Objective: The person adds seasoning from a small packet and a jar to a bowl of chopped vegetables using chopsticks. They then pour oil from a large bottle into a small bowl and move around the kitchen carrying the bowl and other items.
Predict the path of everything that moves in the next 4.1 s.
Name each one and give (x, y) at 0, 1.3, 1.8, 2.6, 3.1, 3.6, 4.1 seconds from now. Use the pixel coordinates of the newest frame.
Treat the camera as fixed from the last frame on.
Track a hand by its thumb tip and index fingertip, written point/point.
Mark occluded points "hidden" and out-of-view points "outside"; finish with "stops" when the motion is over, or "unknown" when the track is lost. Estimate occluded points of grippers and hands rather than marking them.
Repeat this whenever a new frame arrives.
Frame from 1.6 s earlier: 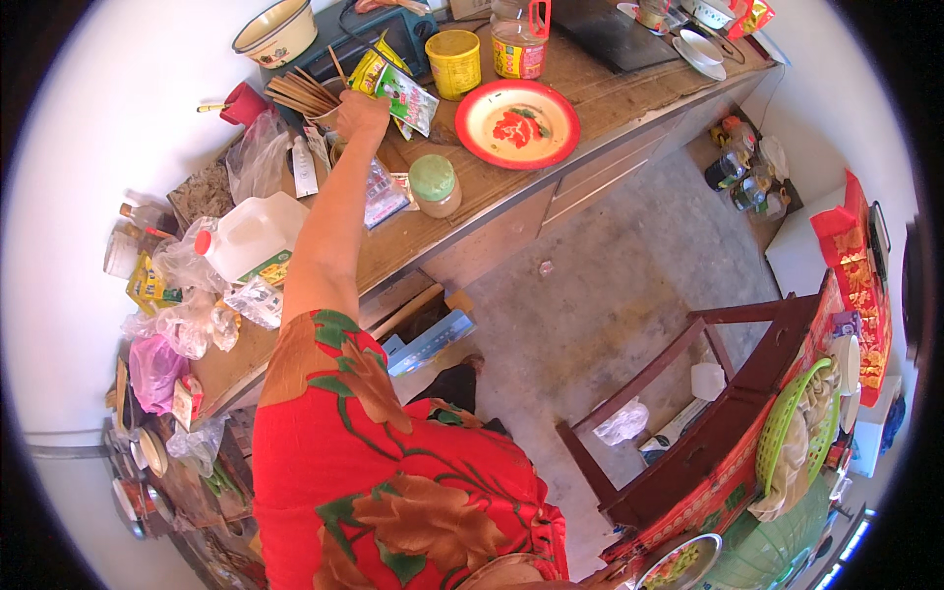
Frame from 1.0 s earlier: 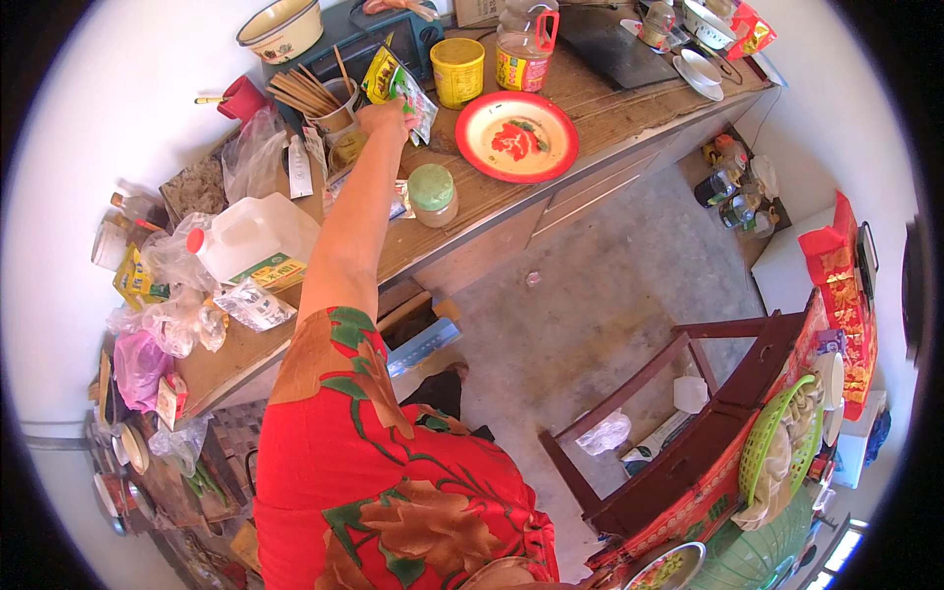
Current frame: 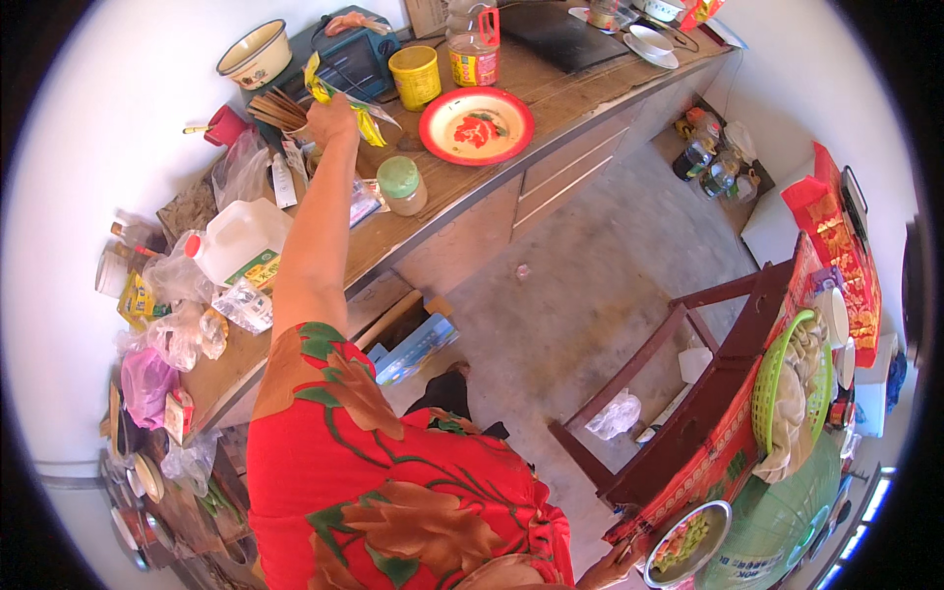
yellow seasoning packet: (339, 100) (753, 479) (739, 540) (761, 457) (762, 469) stops
green and white seasoning packet: (361, 106) (688, 478) (676, 575) outside (672, 587) outside outside
pair of wooden chopsticks: hidden (641, 533) outside outside outside outside outside
left hand: (341, 96)/(334, 108) (673, 469)/(694, 457) (714, 491)/(714, 483) (761, 407)/(769, 397) (749, 423)/(760, 400) (724, 435)/(730, 413) (660, 585)/outside
right hand: (625, 538)/(642, 533) (647, 530)/(653, 494) (648, 583)/(657, 571) outside outside outside outside

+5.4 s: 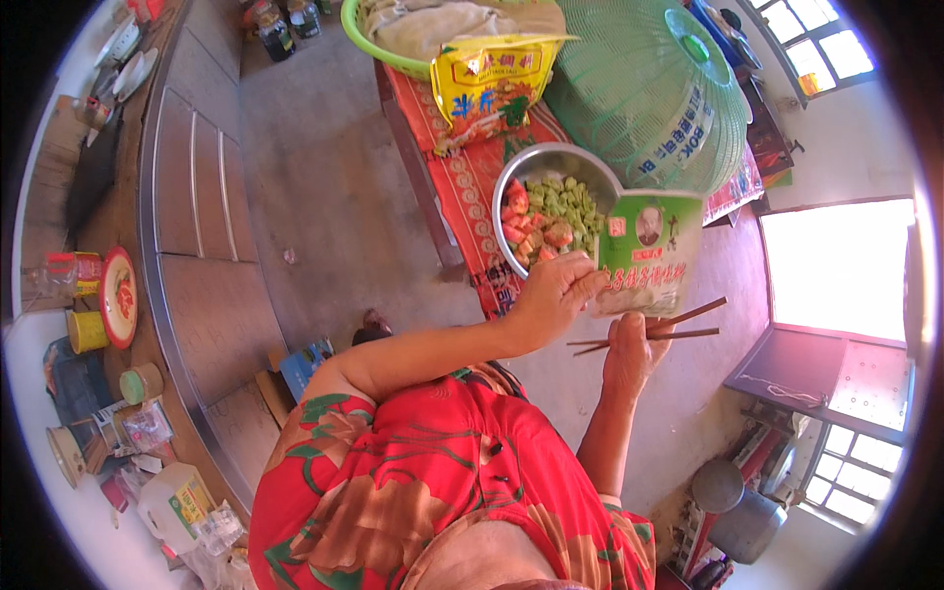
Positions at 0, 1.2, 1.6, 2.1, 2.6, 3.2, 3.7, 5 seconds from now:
yellow seasoning packet: (493, 86) (484, 83) (484, 91) (458, 89) (657, 248) (660, 262) (661, 258) (683, 344)
green and white seasoning packet: (646, 254) (668, 207) (660, 191) stops
pair of wooden chopsticks: (652, 332) (680, 259) (692, 280) (647, 302) (679, 347) (702, 344) (709, 341) (651, 348)
left hand: (604, 280)/(591, 291) (469, 143)/(439, 117) (452, 116)/(447, 112) (428, 138)/(433, 126) (611, 279)/(627, 275) (610, 278)/(625, 289) (607, 268)/(624, 279) (641, 302)/(645, 295)
right hand: (633, 307)/(656, 288) (672, 228)/(675, 233) (688, 251)/(688, 244) (607, 297)/(626, 253) (641, 313)/(662, 295) (665, 324)/(681, 302) (665, 323)/(687, 296) (637, 330)/(645, 308)

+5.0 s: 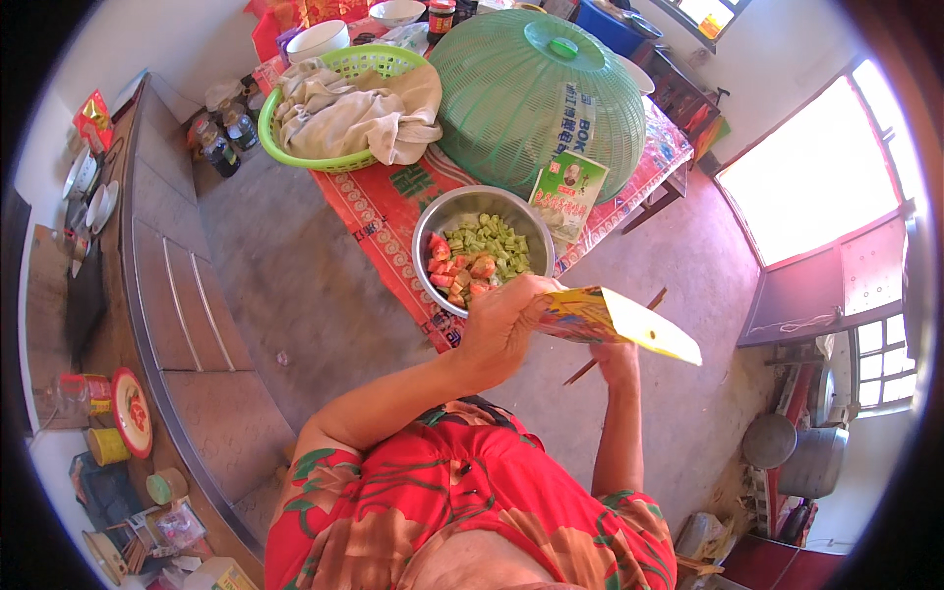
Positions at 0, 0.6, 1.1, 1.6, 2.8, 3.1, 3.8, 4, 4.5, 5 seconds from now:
yellow seasoning packet: (608, 319) (549, 302) (474, 221) (317, 192) (120, 502) (124, 500) (124, 489) (120, 487) stops
green and white seasoning packet: (566, 195) (571, 191) (689, 220) (379, 203) (96, 509) (112, 490) (139, 477) stops
pair of wooden chopsticks: (615, 338) (608, 218) (682, 244) (461, 176) (159, 313) (154, 304) (171, 284) (177, 280) (210, 237) (523, 209)
left hand: (547, 296)/(554, 289) (482, 281)/(490, 276) (379, 232)/(405, 223) (283, 265)/(308, 252) (116, 519)/(112, 525) (130, 501)/(127, 506) (140, 497)/(136, 520) (132, 498)/(127, 523) (128, 439)/(115, 441) (173, 397)/(165, 393)
right hand: (594, 327)/(596, 304) (585, 207)/(592, 208) (684, 210)/(685, 199) (423, 200)/(420, 178) (151, 269)/(160, 290) (155, 267)/(166, 289) (179, 252)/(186, 271) (188, 248)/(190, 263) (245, 197)/(239, 220) (591, 168)/(585, 149)

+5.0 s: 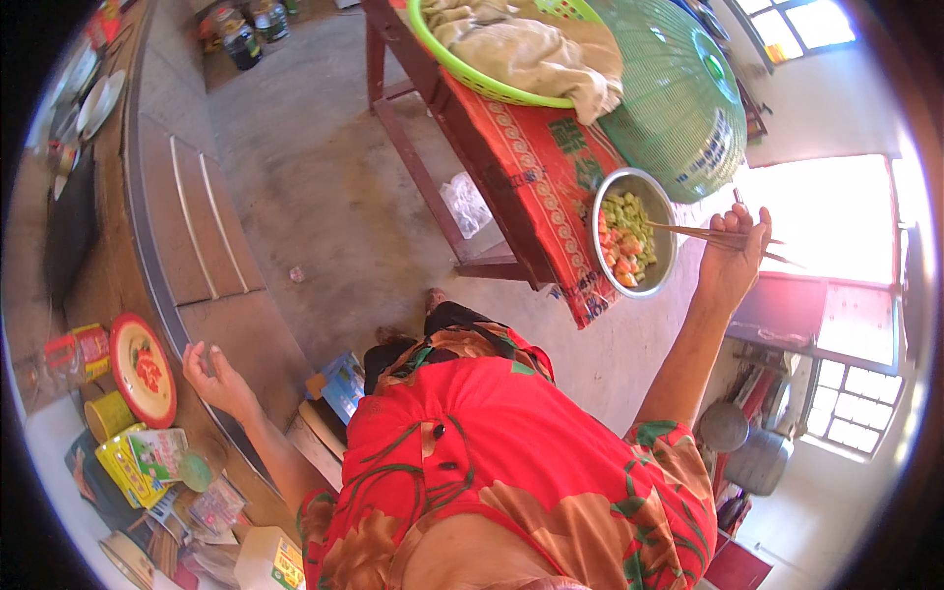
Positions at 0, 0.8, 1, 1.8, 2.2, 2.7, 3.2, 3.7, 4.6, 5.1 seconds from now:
pair of wooden chopsticks: (723, 239) (692, 295) (690, 298) (671, 288) (668, 279) (668, 279) (668, 279) hidden hidden hidden
left hand: (212, 351)/(200, 346) (232, 334)/(224, 327) (234, 333)/(228, 325) (238, 330)/(232, 323) (222, 339)/(212, 333) (176, 312)/(161, 306) (161, 255)/(132, 249) (162, 262)/(130, 255) (163, 251)/(140, 257) (141, 161)/(127, 162)
right hand: (764, 228)/(760, 208) (710, 287)/(708, 275) (704, 290)/(696, 280) (675, 270)/(678, 258) (658, 303)/(647, 291) (539, 303)/(535, 296) (406, 211)/(404, 212) (371, 138)/(369, 145) (236, 57)/(244, 70) (247, 46)/(250, 56)

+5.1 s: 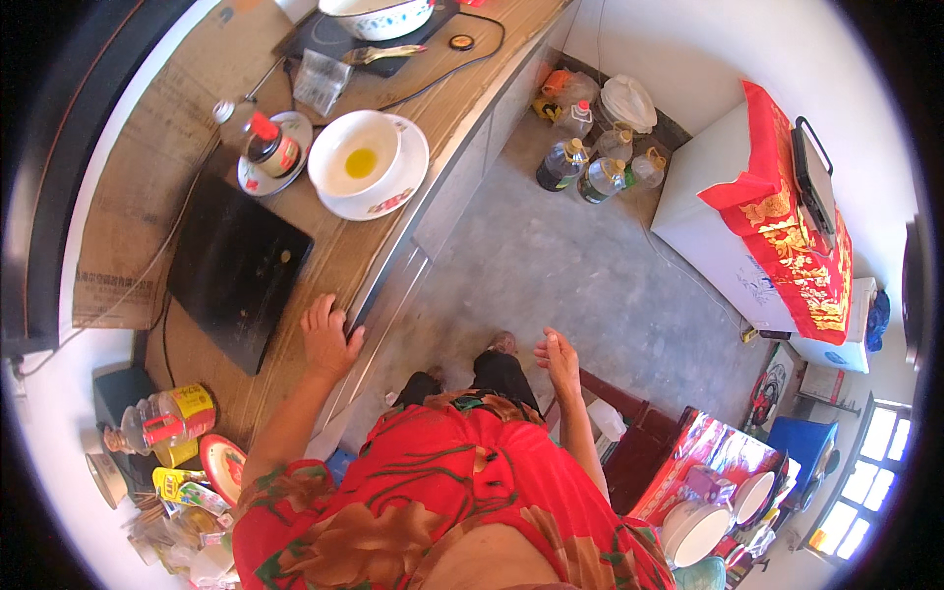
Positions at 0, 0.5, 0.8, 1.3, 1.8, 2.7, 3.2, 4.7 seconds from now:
yellow bottle cap: (575, 147) (575, 147) (575, 147) (575, 147) (575, 147) (575, 147) (575, 147) (578, 129)
left hand: (358, 332)/(343, 315) (355, 341)/(343, 330) (355, 344)/(343, 334) (353, 361)/(341, 348) (348, 370)/(331, 354) (494, 113)/(488, 89) (496, 111)/(483, 90) (482, 126)/(475, 97)
right hand: (552, 336)/(544, 331) (570, 302)/(558, 305) (563, 278)/(553, 282) (564, 202)/(557, 210) (603, 176)/(608, 182) (614, 135)/(619, 139) (607, 132)/(612, 135) (576, 132)/(579, 125)

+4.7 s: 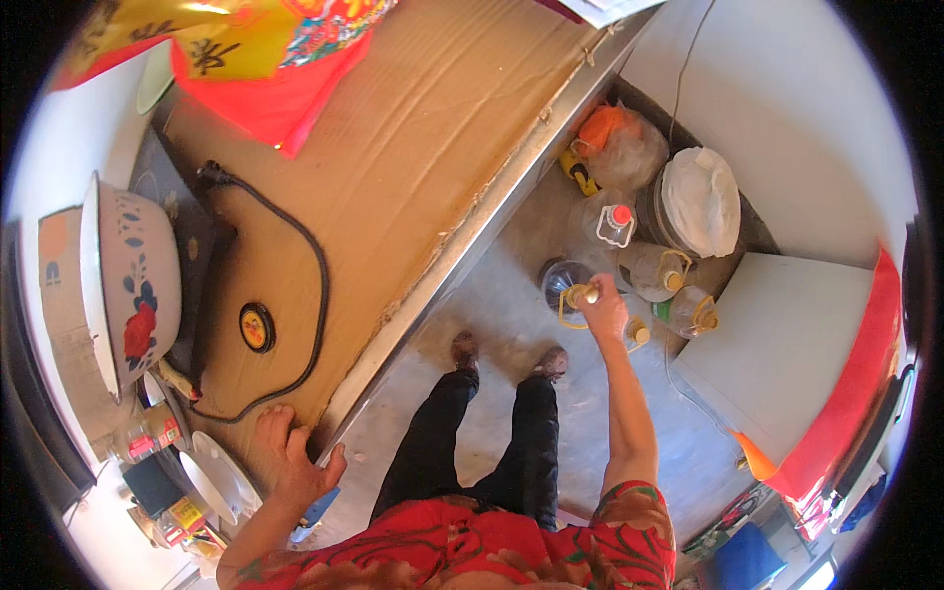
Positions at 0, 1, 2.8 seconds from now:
large plastic bottle of dark liquid: (568, 289) (568, 289) (596, 438)
yellow bottle cap: (586, 295) (444, 178) (444, 178)
left hand: (333, 447)/(307, 427) (491, 437)/(495, 423) outside
right hand: (582, 298)/(592, 283) (672, 342)/(673, 322) unknown

